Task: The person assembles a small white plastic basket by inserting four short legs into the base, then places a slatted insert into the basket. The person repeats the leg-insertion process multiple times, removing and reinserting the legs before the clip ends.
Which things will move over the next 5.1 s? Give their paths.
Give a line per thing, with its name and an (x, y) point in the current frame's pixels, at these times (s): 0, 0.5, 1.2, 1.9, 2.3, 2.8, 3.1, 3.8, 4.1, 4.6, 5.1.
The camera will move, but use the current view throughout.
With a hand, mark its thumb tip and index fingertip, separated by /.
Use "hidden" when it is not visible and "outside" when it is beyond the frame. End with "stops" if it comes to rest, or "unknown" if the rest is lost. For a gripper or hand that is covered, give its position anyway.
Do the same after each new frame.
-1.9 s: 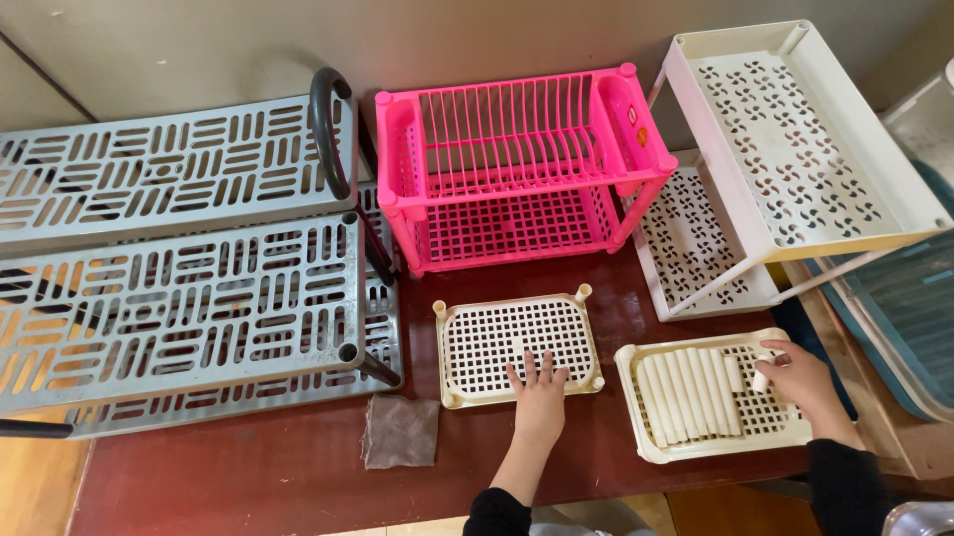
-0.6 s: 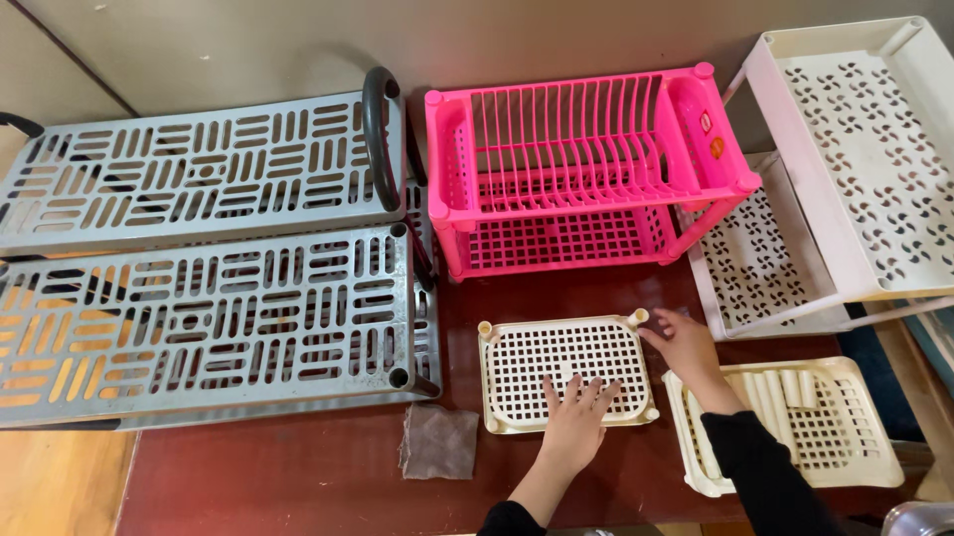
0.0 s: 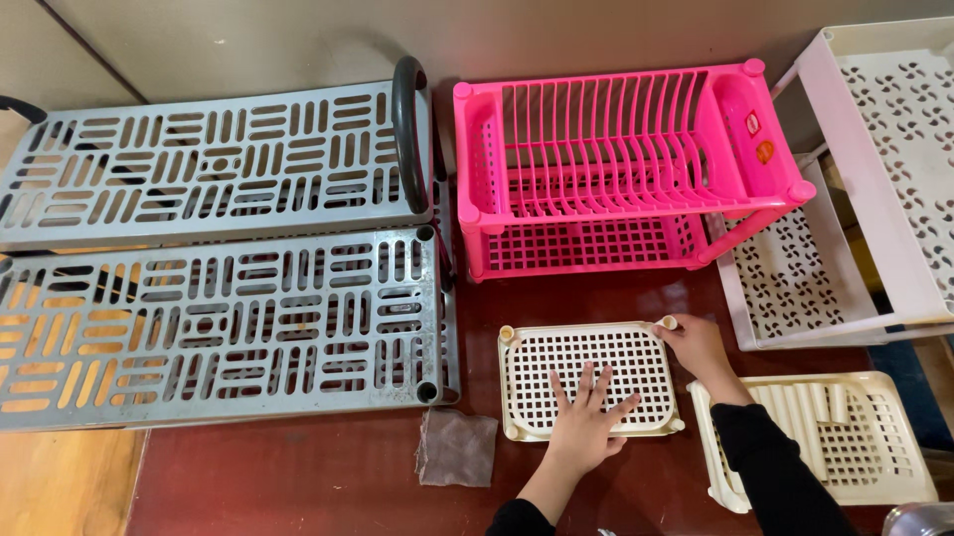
short white plastic leg: (665, 323) (665, 322) (665, 325) (665, 324) (666, 322) (687, 333) (766, 384) (828, 444) stops
left hand: (623, 440)/(637, 396) (624, 439)/(637, 395) (620, 438)/(634, 396) (622, 438)/(635, 395) (624, 439)/(636, 395) (623, 440)/(637, 395) (621, 440)/(634, 396) (628, 444)/(640, 408) (606, 418)/(607, 393) (527, 369)/(512, 340) (518, 348)/(516, 339)
right hand: (656, 328)/(664, 324) (656, 327)/(669, 326) (655, 327)/(664, 321) (675, 330)/(662, 317) (663, 324)/(664, 314) (681, 341)/(684, 326) (762, 393)/(768, 383) (827, 443)/(823, 410) (760, 408)/(757, 380) (577, 414)/(582, 370) (572, 419)/(576, 370)

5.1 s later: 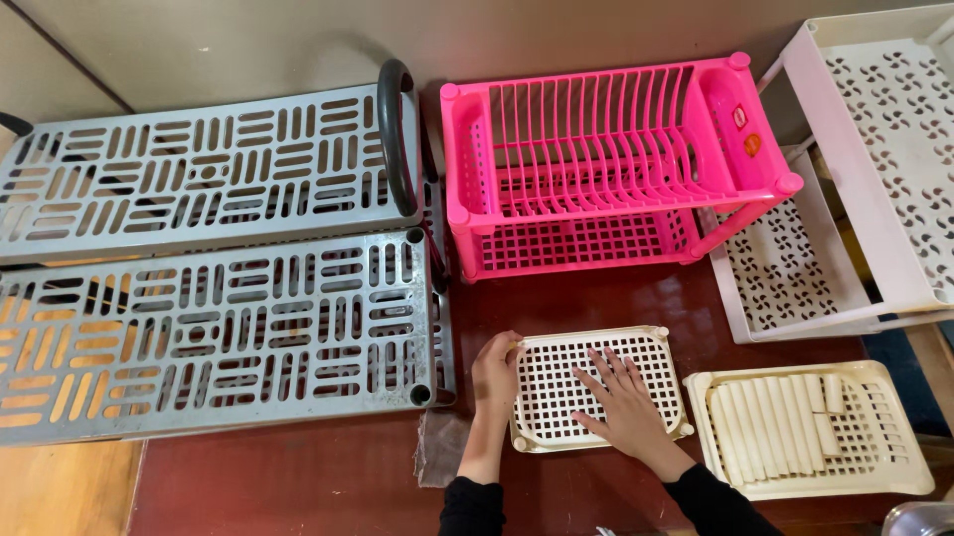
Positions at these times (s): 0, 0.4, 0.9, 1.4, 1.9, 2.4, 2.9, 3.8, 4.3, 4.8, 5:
short white plastic leg: (513, 347) (512, 344) (514, 344) (511, 342) (513, 340) (516, 346) (555, 364) (841, 432) (816, 424) (836, 423) (836, 423)
left hand: (518, 346)/(516, 337) (523, 338)/(504, 338) (524, 344)/(515, 322) (522, 338)/(504, 325) (521, 342)/(512, 331) (524, 343)/(517, 326) (565, 361)/(554, 349) (730, 484)/(724, 456) (663, 441)/(664, 415) (565, 404)/(515, 372) (569, 400)/(516, 373)
right hand: (573, 415)/(576, 366) (573, 415)/(577, 367) (572, 415)/(576, 366) (573, 415)/(576, 367) (572, 414)/(576, 367) (573, 414)/(577, 367) (580, 413)/(583, 365) (840, 436)/(854, 410) (808, 421)/(804, 403) (658, 421)/(667, 365) (641, 411)/(665, 348)

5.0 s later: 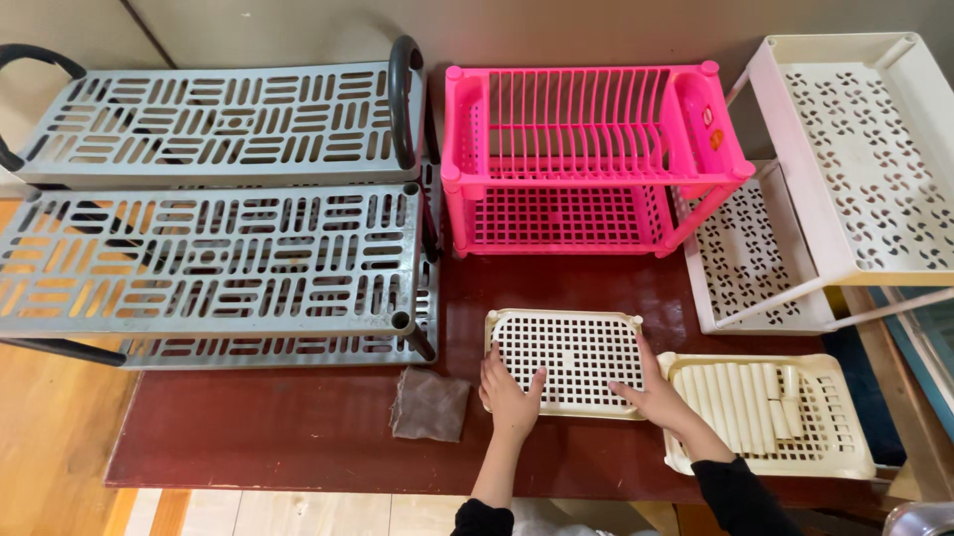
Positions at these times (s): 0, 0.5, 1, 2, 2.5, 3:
small white perforated tray: (565, 362) (565, 332) (572, 332) (560, 359) stops
left hand: (542, 372)/(495, 344) (471, 340)/(455, 316) (459, 333)/(474, 322) (500, 357)/(479, 342) (668, 456)/(654, 420) (710, 483)/(686, 439)
right hand: (608, 384)/(634, 329) (689, 315)/(671, 301) (690, 320)/(675, 331) (638, 393)/(652, 361) (805, 406)/(837, 382) (859, 440)/(862, 403)

